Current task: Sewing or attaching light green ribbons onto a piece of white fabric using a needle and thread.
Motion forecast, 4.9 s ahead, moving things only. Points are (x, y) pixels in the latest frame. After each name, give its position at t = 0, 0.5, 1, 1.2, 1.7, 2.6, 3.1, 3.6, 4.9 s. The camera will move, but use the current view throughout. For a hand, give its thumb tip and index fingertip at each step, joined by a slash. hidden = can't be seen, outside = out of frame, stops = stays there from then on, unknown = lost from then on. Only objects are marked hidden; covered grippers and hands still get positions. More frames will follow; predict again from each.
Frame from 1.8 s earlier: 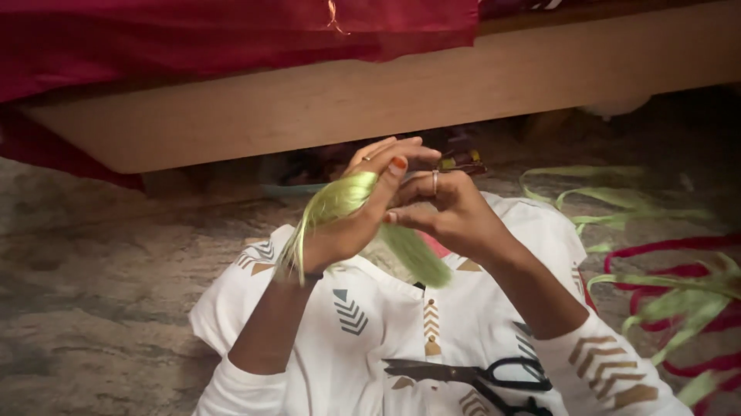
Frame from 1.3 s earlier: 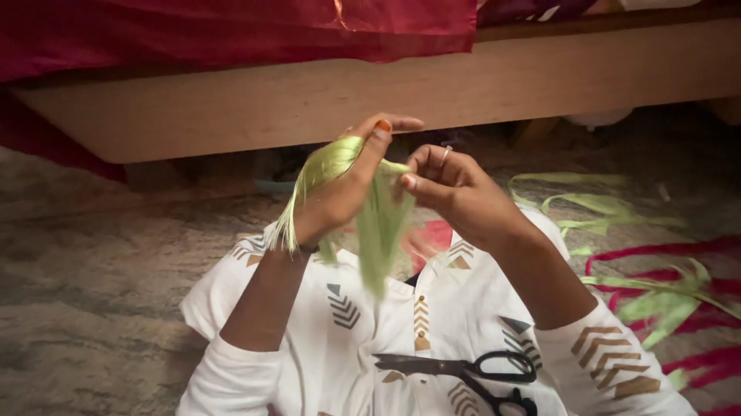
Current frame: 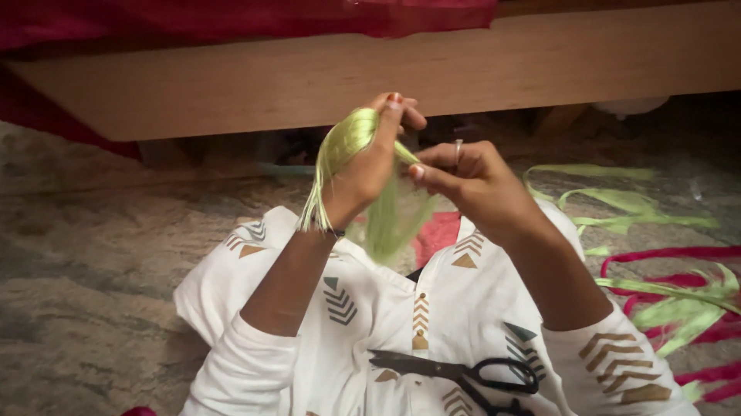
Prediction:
light green thread bundle: (359, 133) (366, 134) (375, 134) (374, 134) (355, 138) (357, 141) (356, 142) (350, 143) (327, 188)
left hand: (394, 101)/(415, 126) (399, 100)/(429, 124) (411, 103)/(432, 107) (408, 107)/(429, 102) (387, 112)/(404, 109) (390, 113)/(398, 116) (389, 111)/(398, 114) (379, 112)/(397, 128) (343, 128)/(352, 120)
right hand: (416, 174)/(407, 174) (430, 180)/(424, 174) (435, 179)/(428, 167) (437, 180)/(429, 166) (419, 187)/(413, 177) (401, 180)/(402, 177) (405, 194)/(406, 190) (405, 181)/(397, 182) (404, 225)/(391, 230)

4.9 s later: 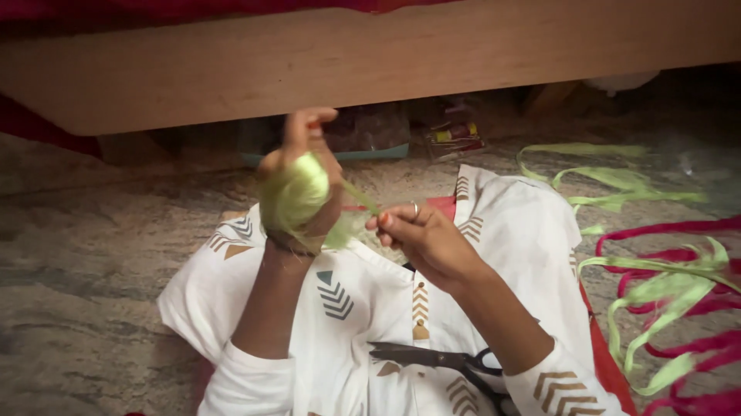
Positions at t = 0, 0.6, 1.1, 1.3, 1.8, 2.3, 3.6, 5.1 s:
light green thread bundle: (301, 185) (274, 184) (355, 221) (328, 208) (381, 238) (392, 330) (411, 274) (420, 273)
thin light green thread strand: (361, 200) (383, 217) (377, 218) (374, 218) (457, 248) (629, 134) (531, 230) (531, 230)
left hand: (314, 119)/(324, 109) (271, 125)/(286, 124) (387, 181)/(388, 166) (345, 166)/(353, 155) (414, 238)/(426, 227) (351, 317)/(397, 299) (329, 239)/(337, 241) (439, 294)/(446, 307)
right hand: (386, 219)/(374, 225) (439, 245)/(434, 253) (406, 217)/(396, 200) (375, 232)/(363, 238) (470, 231)/(458, 245) (660, 118)/(657, 128) (473, 285)/(475, 302) (428, 283)/(423, 275)

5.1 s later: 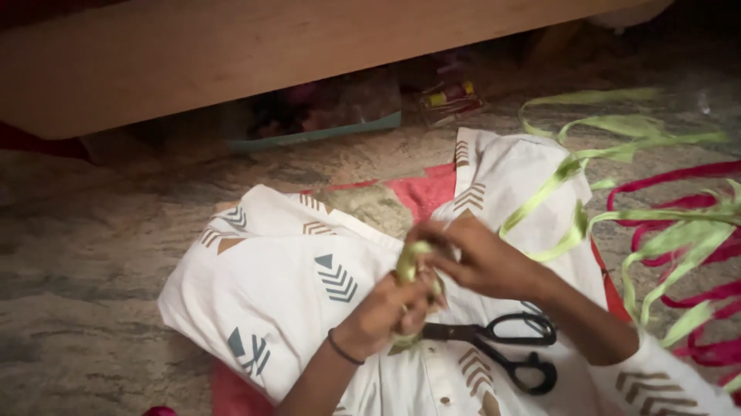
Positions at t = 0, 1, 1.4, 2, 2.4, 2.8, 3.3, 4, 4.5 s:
light green thread bundle: (411, 263) (375, 297) (348, 285) (285, 314) hidden hidden hidden hidden hidden
thin light green thread strand: (535, 202) (535, 202) (535, 202) (535, 202) (535, 202) (536, 216) (473, 249) (371, 235) (375, 229)
left hand: (432, 283)/(442, 295) (383, 287)/(404, 289) (356, 246)/(367, 261) (240, 313)/(257, 310) (241, 334)/(262, 308) (357, 302)/(369, 267) (437, 223)/(430, 220) (449, 239)/(441, 221) (451, 272)/(445, 258)
right hand: (419, 274)/(414, 265) (394, 325)/(372, 329) (390, 309)/(381, 273) (402, 277)/(393, 266) (516, 235)/(530, 225) (504, 272)/(520, 265) (518, 275)/(508, 279) (457, 252)/(454, 256) (454, 264)/(448, 271)

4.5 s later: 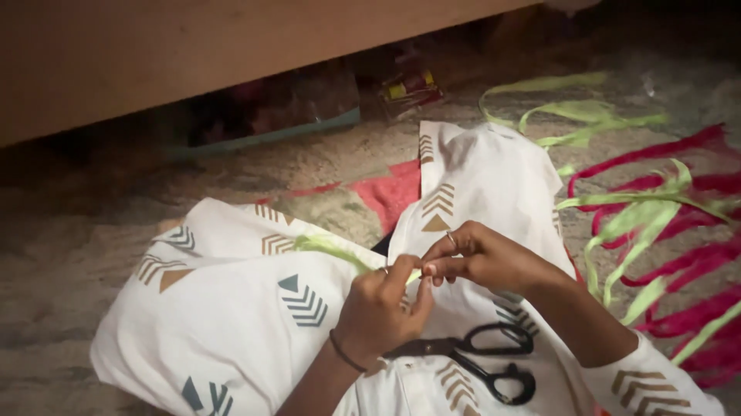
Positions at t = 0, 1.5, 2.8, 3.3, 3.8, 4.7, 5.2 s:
thin light green thread strand: (342, 251) (309, 160) (317, 206) (343, 221) (351, 248) (380, 204) (391, 245)
sewing needle: hidden (386, 124) hidden hidden (435, 215) (416, 220) (387, 226)
left hand: (427, 282)/(419, 268) (345, 186)/(349, 181) (345, 204)/(346, 196) (369, 211)/(372, 204) (384, 228)/(388, 219) (368, 213)/(373, 211) (366, 207)/(376, 207)
right hand: (429, 271)/(423, 277) (407, 130)/(401, 115) unknown

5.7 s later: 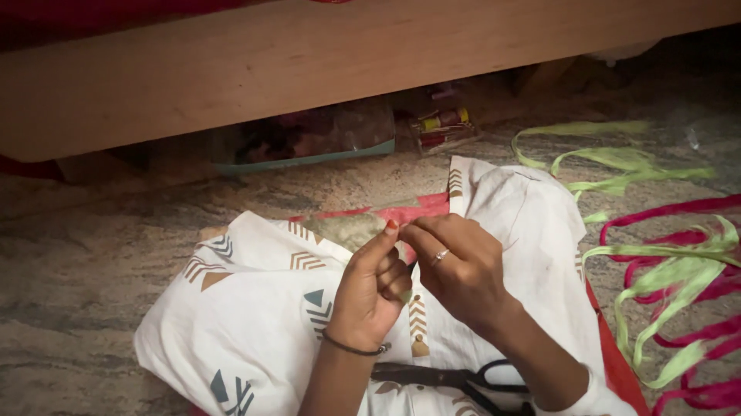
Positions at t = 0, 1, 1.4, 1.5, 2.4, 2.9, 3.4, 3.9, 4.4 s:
thin light green thread strand: (405, 295) (404, 228) (403, 241) (408, 243) (425, 260) (431, 257) (423, 256) (413, 256) (403, 250)
sewing needle: (410, 253) (426, 261) (450, 267) (461, 264) (521, 237) (527, 232) (521, 224) (505, 229) (495, 224)
left hand: (387, 232)/(388, 241) (413, 228)/(415, 227) (428, 231)/(427, 223) (434, 234)/(432, 227) (508, 224)/(501, 206) (516, 224)/(508, 222) (500, 228)/(498, 235) (486, 217)/(484, 219) (491, 232)/(485, 238)
right hand: (416, 236)/(407, 229) (434, 232)/(428, 219) (444, 227)/(438, 229) (451, 227)/(444, 231) (531, 243)/(520, 246) (532, 238)/(525, 242) (528, 234)/(527, 231) (514, 239)/(511, 236) (504, 228)/(507, 224)

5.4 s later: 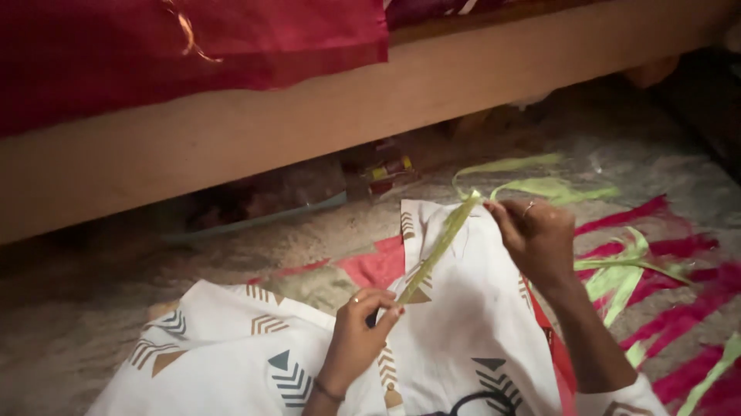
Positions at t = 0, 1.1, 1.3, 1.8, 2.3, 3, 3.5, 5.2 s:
thin light green thread strand: (440, 248) (451, 227) (381, 263) (380, 304) (392, 222) (419, 201) (414, 197) hidden
sewing needle: (485, 200) hidden hidden (384, 255) (415, 149) (431, 126) (437, 130) hidden
left hand: (399, 310)/(394, 307) (402, 253)/(393, 237) (377, 272)/(372, 256) (377, 275)/(380, 263) (408, 174)/(404, 172) (411, 136)/(409, 131) (421, 146)/(413, 140) unknown
right hand: (491, 203)/(497, 204) (446, 206)/(471, 212) (387, 254)/(406, 257) (384, 229)/(375, 225) (413, 108)/(408, 109) (434, 88)/(437, 86) (432, 80)/(435, 78) (548, 74)/(550, 65)

